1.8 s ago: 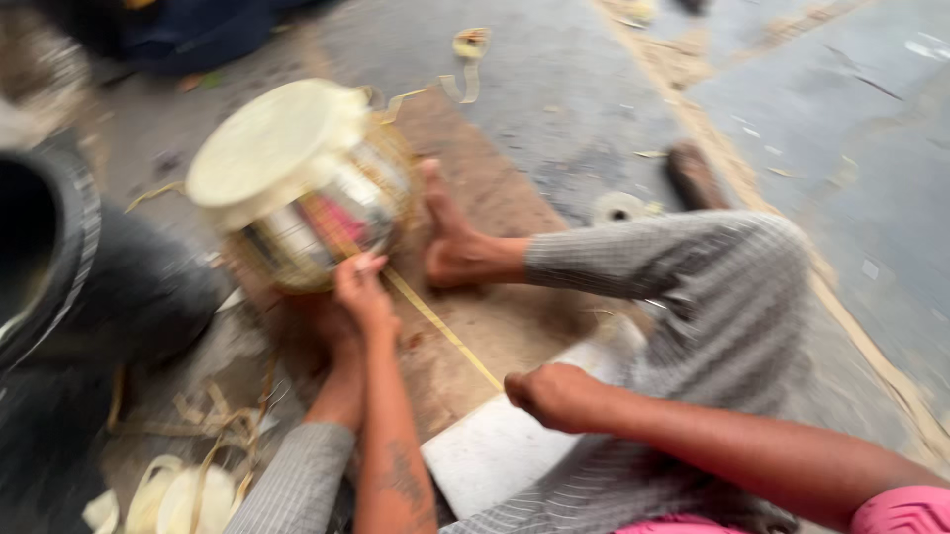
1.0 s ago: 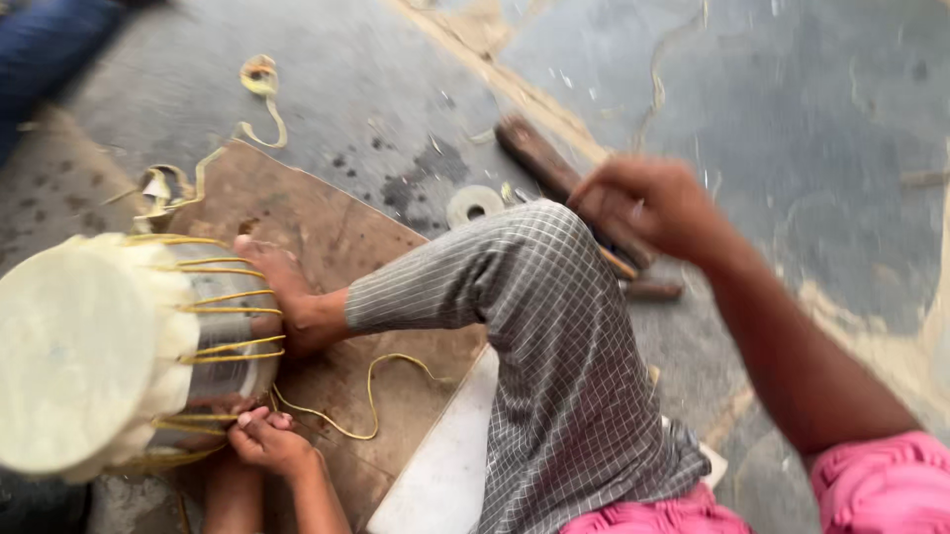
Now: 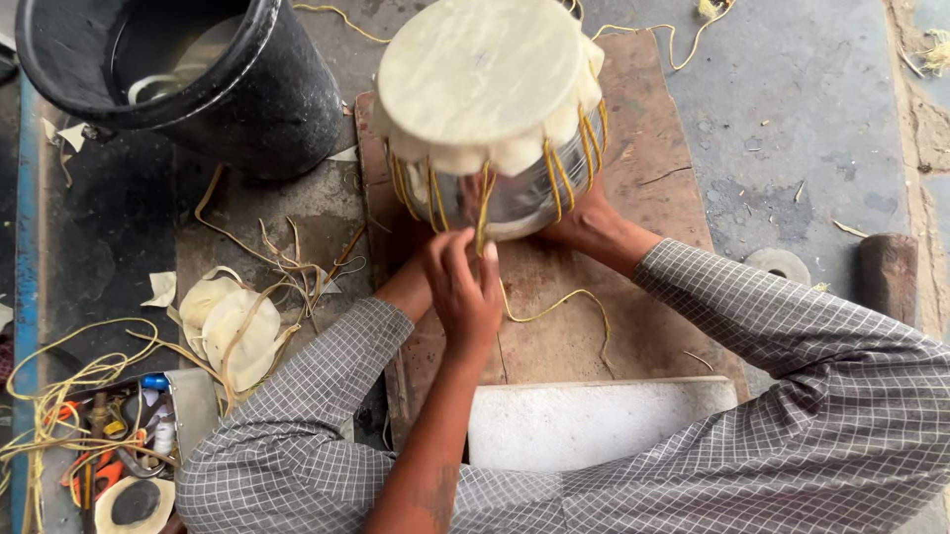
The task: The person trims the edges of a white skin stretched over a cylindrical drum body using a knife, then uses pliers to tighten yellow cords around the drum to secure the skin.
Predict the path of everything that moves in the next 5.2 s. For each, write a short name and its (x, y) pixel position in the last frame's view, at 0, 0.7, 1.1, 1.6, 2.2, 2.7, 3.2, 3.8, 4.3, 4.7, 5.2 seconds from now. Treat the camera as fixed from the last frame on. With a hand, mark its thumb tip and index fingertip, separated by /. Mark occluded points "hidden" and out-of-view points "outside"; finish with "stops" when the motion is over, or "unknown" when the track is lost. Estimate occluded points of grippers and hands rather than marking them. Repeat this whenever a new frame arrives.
metal drum with white skin head: (490, 116) (510, 117) (512, 115) (518, 121) (517, 130) (516, 131) (539, 112) (523, 159) (549, 118) (536, 123) (536, 123)
yellow lacing cord: (552, 306) (561, 311) (580, 305) stops
long awl with wooden handle: hidden (647, 285) (624, 284) (614, 280) (585, 316) (565, 318) (549, 287) (489, 296) (520, 280) (527, 283) (514, 272)
long dark-bladed knife: hidden hidden hidden hidden hidden hidden hidden (920, 380) (819, 317) (703, 245) (478, 103)
left hand: (494, 244)/(473, 230) (510, 194)/(477, 210) (523, 161)/(516, 159) (539, 168)/(523, 167) (549, 237)/(552, 241) (542, 226)/(519, 203) (527, 190)/(510, 154) (478, 223)/(468, 189) (536, 256)/(489, 205) (509, 200)/(500, 176) (513, 183)/(507, 161)
right hand: (518, 212)/(511, 176) (664, 380)/(666, 339) (655, 372)/(656, 335) (640, 349)/(657, 303) (586, 383)/(595, 329) (560, 377)/(568, 333) outside (880, 426)/(906, 415) (571, 237)/(563, 197) (545, 234)/(550, 179) (585, 148)/(553, 119)

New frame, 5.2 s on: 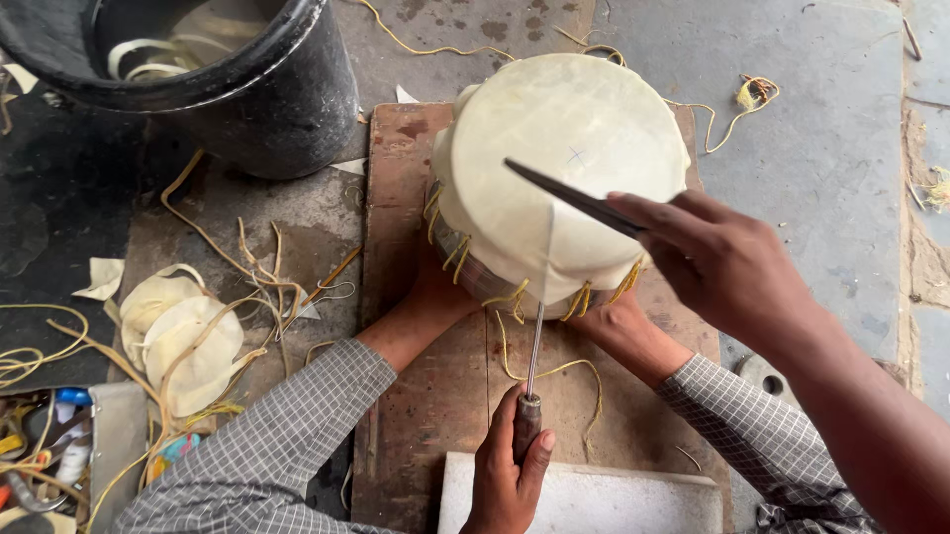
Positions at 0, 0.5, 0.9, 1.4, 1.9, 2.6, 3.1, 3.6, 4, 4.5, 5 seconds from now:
metal drum with white skin head: (561, 178) (561, 178) (561, 178) (561, 178) (561, 178) (561, 178) (578, 178) (580, 143) (585, 145) (571, 129) (566, 190)
yellow lacing cord: (564, 366) (564, 366) (564, 366) (564, 366) (564, 366) (564, 366) (583, 387) (530, 327) (550, 372) (540, 351) (572, 356)
long awl with wooden handle: (534, 353) (537, 355) (537, 347) (539, 374) (657, 367) (744, 274) (845, 181) stops
long dark-bladed knife: (594, 208) (566, 193) (598, 208) (634, 190) (889, 265) (870, 301) (741, 312) (762, 336) (762, 336) (762, 336) (726, 311)
left hand: (531, 236)/(523, 206) (528, 235)/(519, 202) (521, 234)/(514, 202) (495, 246)/(486, 213) (633, 448)/(621, 399) (757, 325)/(742, 294) (552, 292)/(533, 289) (564, 233)/(571, 240) (564, 256)/(561, 266) (644, 140)/(629, 35) (520, 190)/(515, 139)
right hand: (641, 236)/(612, 197) (619, 220)/(583, 182) (647, 237)/(614, 201) (652, 235)/(658, 191) (879, 304)/(898, 259) (866, 331)/(881, 304) (738, 328)/(746, 299) (510, 353)/(512, 355) (553, 428)/(544, 424) (524, 457)/(526, 444) (729, 332)/(744, 317)

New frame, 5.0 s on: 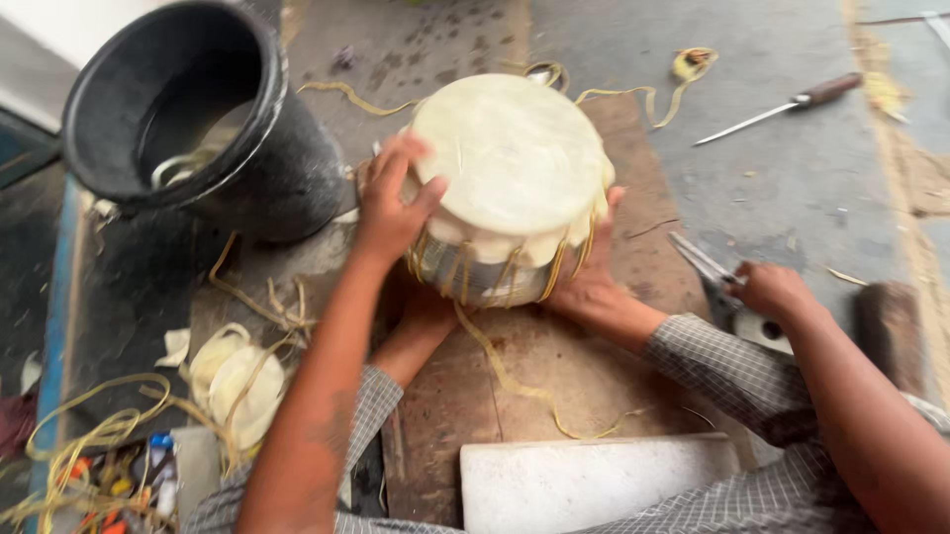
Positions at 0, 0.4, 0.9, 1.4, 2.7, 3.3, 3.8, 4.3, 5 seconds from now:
metal drum with white skin head: (505, 185) (496, 182) (487, 178) (482, 197) (486, 216) (491, 215) (493, 214) (499, 217) (500, 216)
long dark-bladed knife: (720, 270) (741, 271) (735, 239) (732, 216) (535, 175) (541, 184) (557, 211) (581, 280) (591, 169)
left hand: (446, 193)/(430, 152) (426, 131)/(443, 91) (500, 116)/(475, 108) (519, 153)/(493, 144) (514, 179)/(505, 174) (515, 178)/(507, 175) (516, 185)/(506, 180) (531, 200)/(519, 183) (520, 188)/(495, 192)
right hand: (728, 290)/(743, 273) (744, 280)/(751, 279) (743, 258)/(748, 257) (737, 238)/(742, 240) (589, 218)/(553, 178) (590, 232)/(561, 191) (581, 265)/(571, 222) (579, 306)/(601, 262) (597, 195)/(597, 155)

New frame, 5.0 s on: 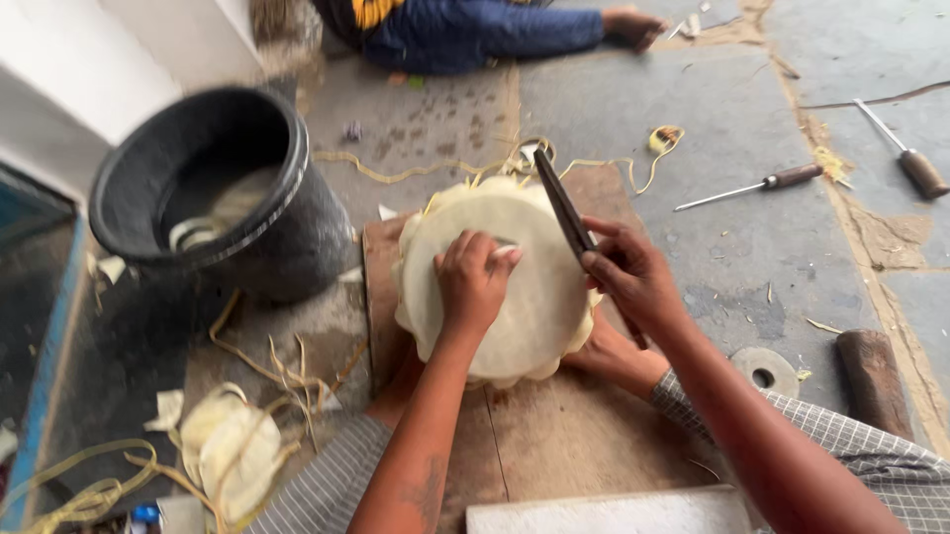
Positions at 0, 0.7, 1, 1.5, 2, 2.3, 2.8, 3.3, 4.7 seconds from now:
metal drum with white skin head: (497, 279) (480, 269) (478, 265) (482, 265) (489, 265) (497, 262) (497, 280) (485, 267) (485, 257)
long dark-bladed knife: (579, 234) (525, 244) (527, 246) (550, 267) (569, 331) (594, 310) (596, 202) (526, 235) (566, 279)
left hand: (516, 252)/(492, 257) (512, 251)/(501, 252) (510, 252)/(499, 256) (512, 259)/(499, 260) (520, 264)/(498, 262) (545, 288)/(532, 253) (513, 251)/(502, 242) (503, 252)/(499, 248) (510, 257)/(501, 252)
right hand: (586, 257)/(582, 222) (571, 282)/(545, 248) (575, 288)/(550, 252) (576, 313)/(567, 276) (568, 354)/(580, 319) (595, 315)/(601, 285) (599, 229)/(602, 193) (582, 256)/(545, 230) (588, 319)/(581, 283)

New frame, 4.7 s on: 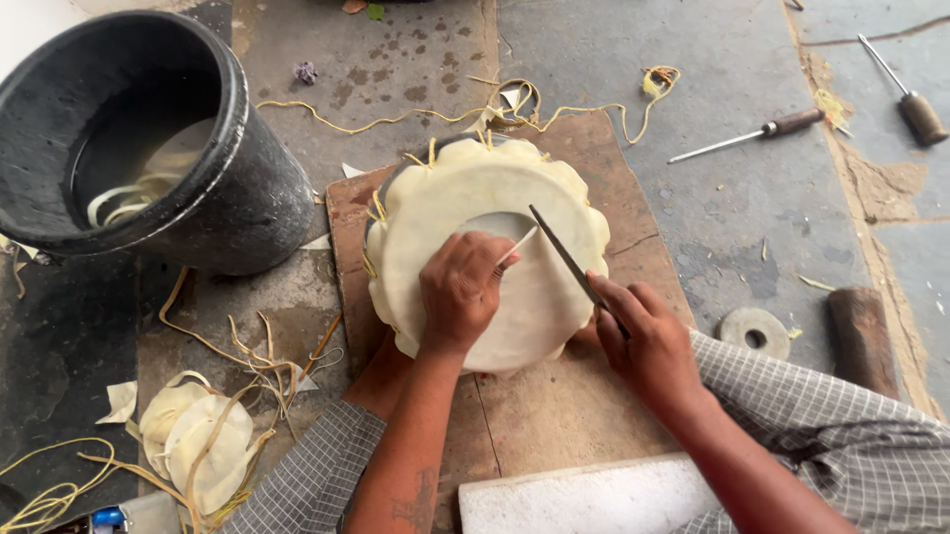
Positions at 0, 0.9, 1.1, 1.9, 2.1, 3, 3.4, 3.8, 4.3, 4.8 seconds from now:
long dark-bladed knife: (576, 270) (605, 213) (552, 207) (539, 220) (534, 218) (554, 231) (635, 263) (608, 277) (623, 208) (552, 199)
left hand: (516, 251)/(506, 246) (498, 241)/(493, 225) (492, 254)/(493, 221) (484, 254)/(497, 223) (486, 253)/(498, 224) (493, 262)/(511, 245) (531, 258)/(512, 243) (536, 224)/(528, 207) (516, 207)/(501, 200) (504, 231)/(503, 206)
right hand: (600, 314)/(593, 276) (618, 240)/(615, 197) (609, 234)/(573, 207) (602, 251)/(565, 222) (596, 251)/(560, 222) (593, 274)/(574, 239) (632, 281)/(640, 247) (608, 286)/(616, 258) (621, 224)/(627, 189) (602, 228)/(574, 202)

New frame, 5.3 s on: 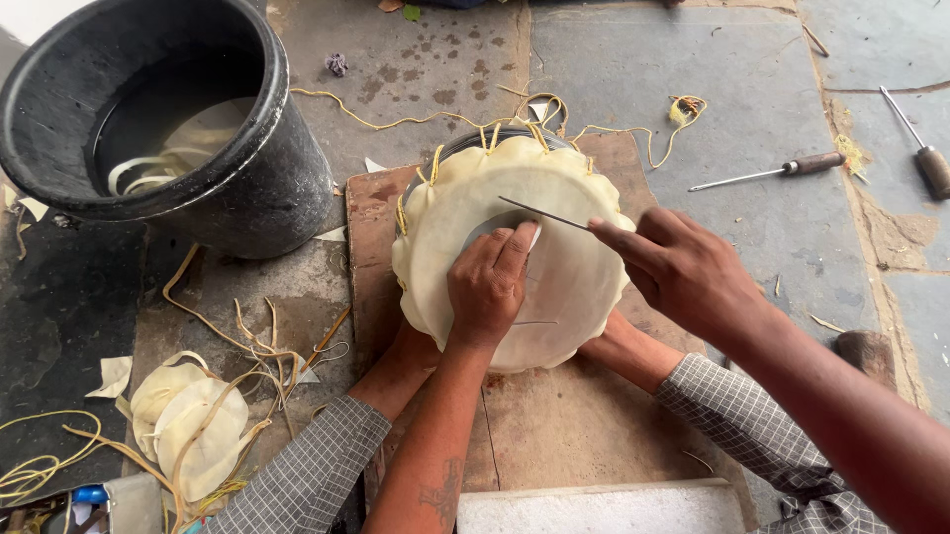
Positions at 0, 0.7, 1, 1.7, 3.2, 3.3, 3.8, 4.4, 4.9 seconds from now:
long dark-bladed knife: (567, 223) (600, 251) (590, 244) (609, 314) (555, 205) (554, 204) (575, 220) (578, 222) (584, 236)
left hand: (521, 245)/(530, 221) (526, 253)/(542, 235) (528, 255)/(544, 239) (539, 270)/(544, 259) (529, 212)/(526, 206) (530, 211)/(527, 206) (535, 214)/(536, 212) (540, 220)/(539, 220) (542, 223)/(537, 223)
right hand: (624, 260)/(593, 226) (642, 298)/(622, 262) (627, 292)/(614, 260) (607, 341)/(620, 305) (614, 243)/(582, 205) (614, 241)/(580, 205) (619, 262)/(600, 228) (616, 269)/(601, 236) (613, 285)/(606, 254)

